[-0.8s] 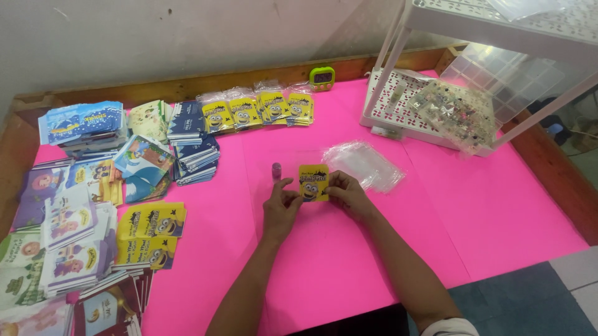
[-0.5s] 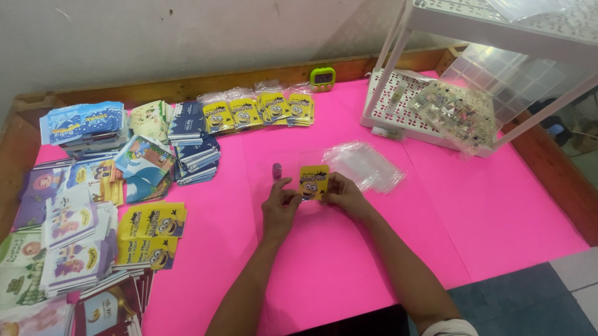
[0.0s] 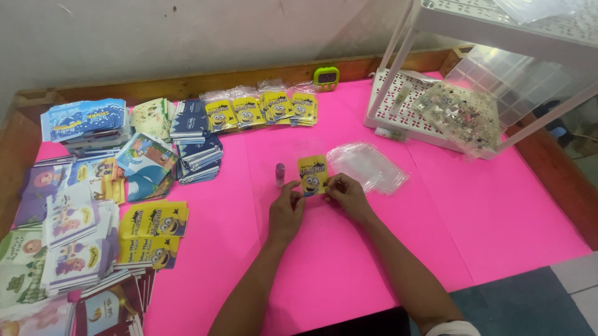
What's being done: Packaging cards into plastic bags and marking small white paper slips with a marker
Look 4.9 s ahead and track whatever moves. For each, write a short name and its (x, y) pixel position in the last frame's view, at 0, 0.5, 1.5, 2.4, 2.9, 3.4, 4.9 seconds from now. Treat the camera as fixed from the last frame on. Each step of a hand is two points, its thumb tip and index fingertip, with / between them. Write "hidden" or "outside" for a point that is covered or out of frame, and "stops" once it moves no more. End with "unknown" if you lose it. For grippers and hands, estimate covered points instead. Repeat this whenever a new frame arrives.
yellow Minion card in clear sleeve: (313, 175) (316, 178) (259, 92) (249, 111) stops
paper slip with white back and yellow printed front: (154, 219) (154, 219) (154, 219) (154, 219) (153, 217) (267, 227) (297, 230)
purple glue stick: (279, 175) (279, 175) (279, 175) (279, 175) (279, 175) (279, 175) (289, 187)
left hand: (302, 200)/(299, 183) (302, 197)/(302, 192) (259, 117)/(257, 112) (242, 144)/(243, 131) (191, 208)/(180, 206) (250, 193)/(246, 182) (293, 188)/(288, 177)
right hand: (323, 192)/(328, 187) (321, 194)/(329, 193) (320, 202)/(328, 214) (321, 198)/(328, 212) (319, 198)/(328, 212) (326, 193)/(312, 192) (314, 206)/(311, 183)

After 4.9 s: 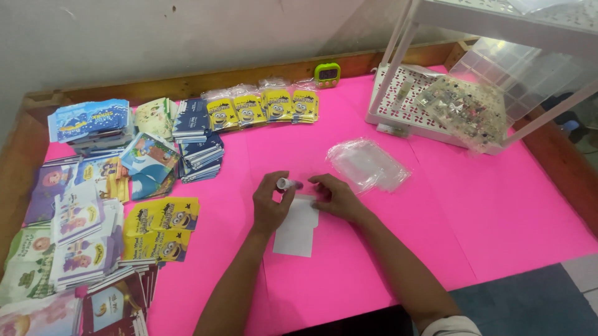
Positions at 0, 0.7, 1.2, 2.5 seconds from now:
purple glue stick: (288, 185) (318, 188) (309, 187) (282, 191)
left hand: (292, 186)/(287, 174) (317, 193)/(317, 175) (310, 193)/(312, 174) (285, 194)/(289, 180)
right hand: (314, 204)/(310, 181) (311, 207)/(309, 179) (313, 205)/(309, 177) (310, 210)/(310, 205)

